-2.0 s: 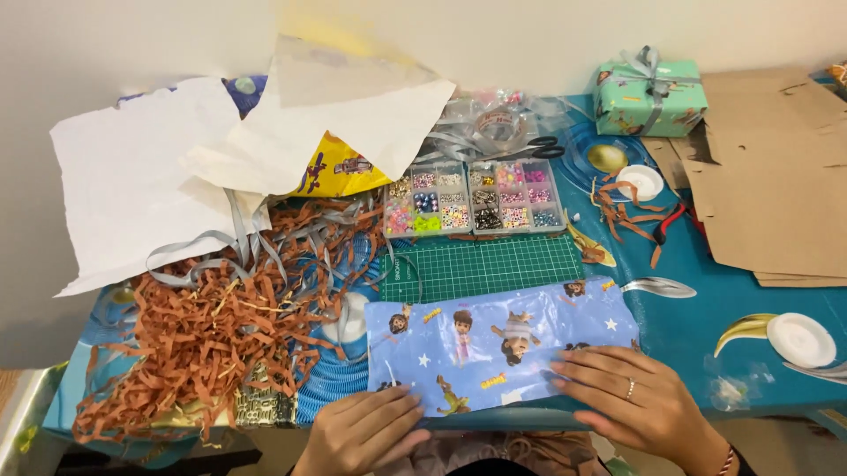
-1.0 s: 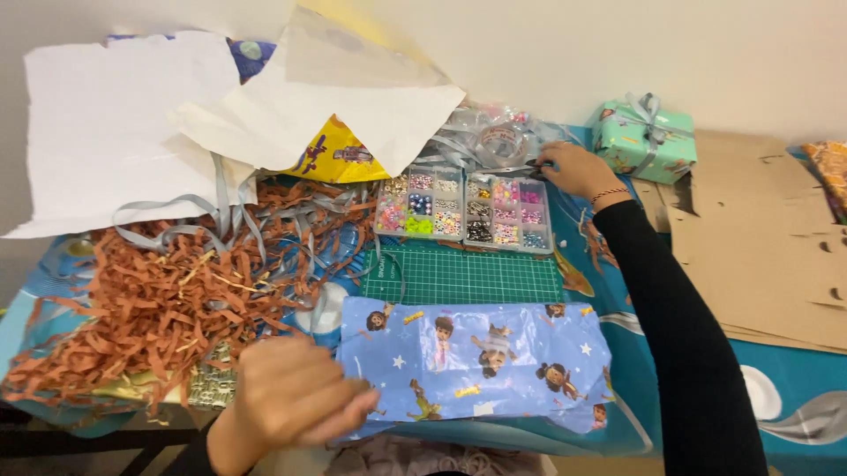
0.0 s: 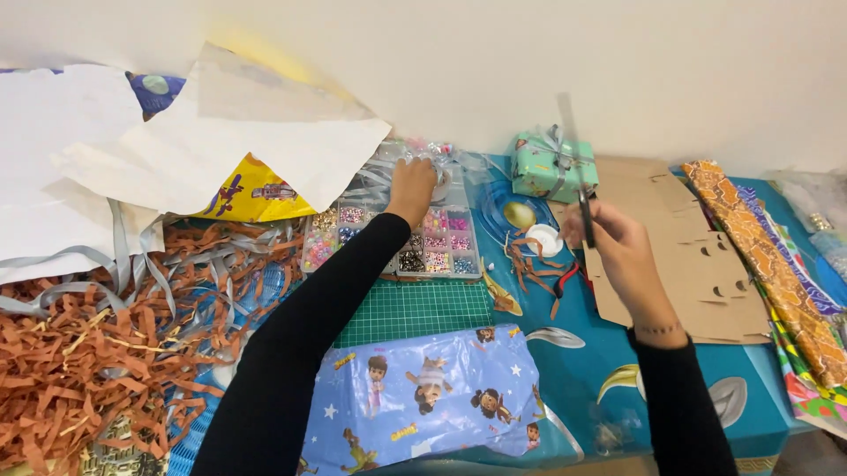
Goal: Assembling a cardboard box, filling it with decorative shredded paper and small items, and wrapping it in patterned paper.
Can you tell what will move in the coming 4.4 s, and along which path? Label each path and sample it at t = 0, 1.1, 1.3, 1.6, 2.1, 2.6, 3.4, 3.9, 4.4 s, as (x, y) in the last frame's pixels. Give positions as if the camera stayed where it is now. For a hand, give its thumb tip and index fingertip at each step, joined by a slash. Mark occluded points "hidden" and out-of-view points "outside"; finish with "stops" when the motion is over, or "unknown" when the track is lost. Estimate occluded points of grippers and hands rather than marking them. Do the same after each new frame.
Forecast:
black-handled scissors: (580, 185) (599, 316) (514, 239) (453, 210) (618, 190) (532, 416) (531, 463) outside outside
roll of clear tape: (430, 175) (336, 140) (410, 197) (405, 242) (380, 333) outside (399, 475) (385, 446) (387, 414)
short piece of silver ribbon: hidden (340, 209) (374, 266) (375, 302) (553, 151) (436, 206) stops
left hand: (423, 188)/(426, 182) (285, 153)/(309, 140) (336, 178)/(378, 185) (330, 214)/(367, 224) (351, 375)/(354, 359) outside outside (311, 422)/(337, 437) outside/(365, 436)
right hand: (574, 220)/(572, 233) (574, 284)/(528, 285) (476, 227)/(432, 202) (427, 209)/(388, 205) (580, 162)/(566, 138) (529, 432)/(473, 423) (461, 471)/(438, 452) outside/(436, 418) outside/(428, 438)

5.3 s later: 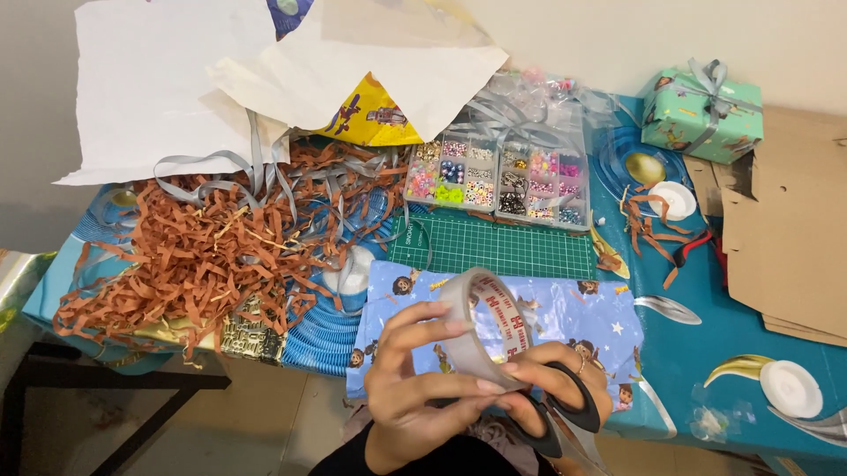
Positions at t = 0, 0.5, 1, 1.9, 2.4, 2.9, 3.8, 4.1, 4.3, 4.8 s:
black-handled scissors: (566, 426) (662, 427) (647, 413) (646, 407) (638, 410) (585, 417) (560, 426) (550, 427) (551, 425) (555, 431)
roll of clear tape: (487, 331) (503, 362) (489, 358) (489, 367) (490, 331) (513, 315) (496, 321) (496, 322) (506, 313) (510, 320)
left hand: (497, 399)/(483, 383) (485, 418)/(497, 396) (487, 408)/(474, 397) (492, 424)/(474, 413) (499, 399)/(454, 364) (480, 345)/(474, 336) (495, 374)/(474, 350) (481, 355)/(470, 349) (488, 359)/(479, 358) (495, 355)/(480, 342)
right hand: (498, 398)/(509, 369) (545, 395)/(525, 370) (528, 384)/(509, 370) (532, 381)/(517, 376) (531, 364)/(524, 351) (519, 351)/(522, 344) (505, 375)/(511, 364) (499, 372)/(508, 363) (507, 361)/(516, 357) (509, 369)/(518, 365)

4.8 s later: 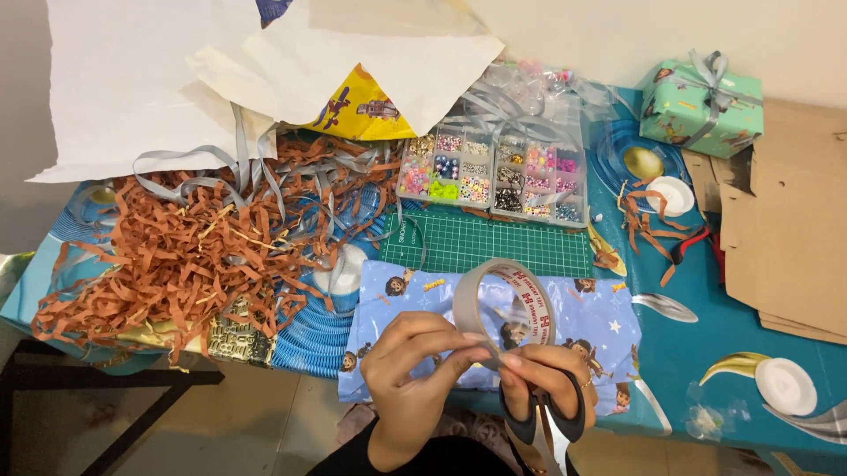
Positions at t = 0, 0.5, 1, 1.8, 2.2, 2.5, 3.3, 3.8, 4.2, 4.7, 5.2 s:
black-handled scissors: (548, 430) (545, 434) (555, 427) (575, 435) (576, 409) (572, 379) (584, 398) (691, 400) (612, 336) (569, 337) (561, 304)
roll of clear tape: (503, 315) (507, 316) (516, 316) (533, 319) (528, 307) (525, 301) (512, 297) (506, 325) (465, 335) (481, 369) (485, 319)
left hand: (487, 352)/(472, 339) (488, 346)/(468, 340) (491, 349)/(467, 328) (509, 355)/(500, 357) (522, 345)/(495, 306) (505, 322)/(491, 316) (522, 328)/(507, 329) (510, 285)/(483, 284) (470, 280)/(471, 277) (495, 321)/(489, 315) (527, 310)/(480, 247)
right hand: (502, 365)/(511, 360) (501, 367)/(511, 361) (515, 368)/(524, 363) (529, 365)/(537, 362) (526, 345)/(535, 339) (518, 340)/(526, 331) (525, 328)/(531, 314) (570, 353)/(564, 314) (585, 382)/(649, 352) (567, 372)/(625, 352) (610, 336)/(625, 321)

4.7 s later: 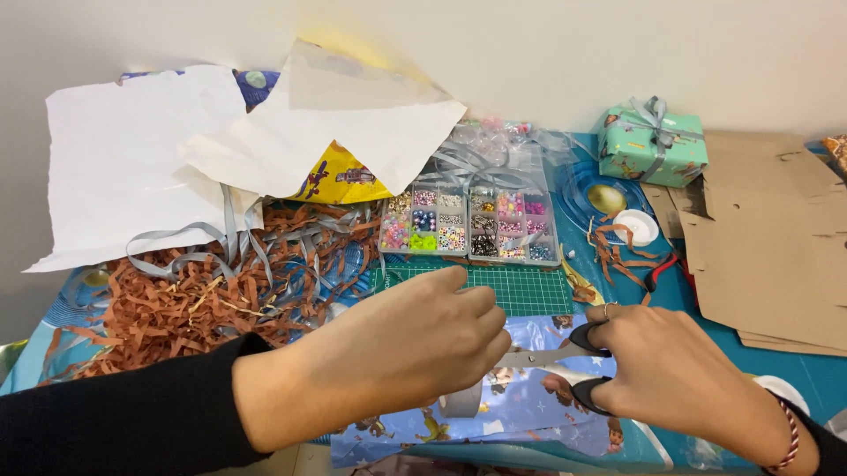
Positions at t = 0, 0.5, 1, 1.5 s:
black-handled scissors: (549, 358) (541, 329) (575, 286) (578, 296)
roll of clear tape: (461, 394) (461, 347) (442, 270) (431, 291)
left hand: (469, 348)/(464, 343) (496, 335)/(451, 282) (441, 301)/(425, 263) (441, 292)/(441, 245)
right hand: (550, 392)/(602, 367) (589, 354)/(602, 338) (621, 303)/(608, 269) (609, 290)/(618, 284)

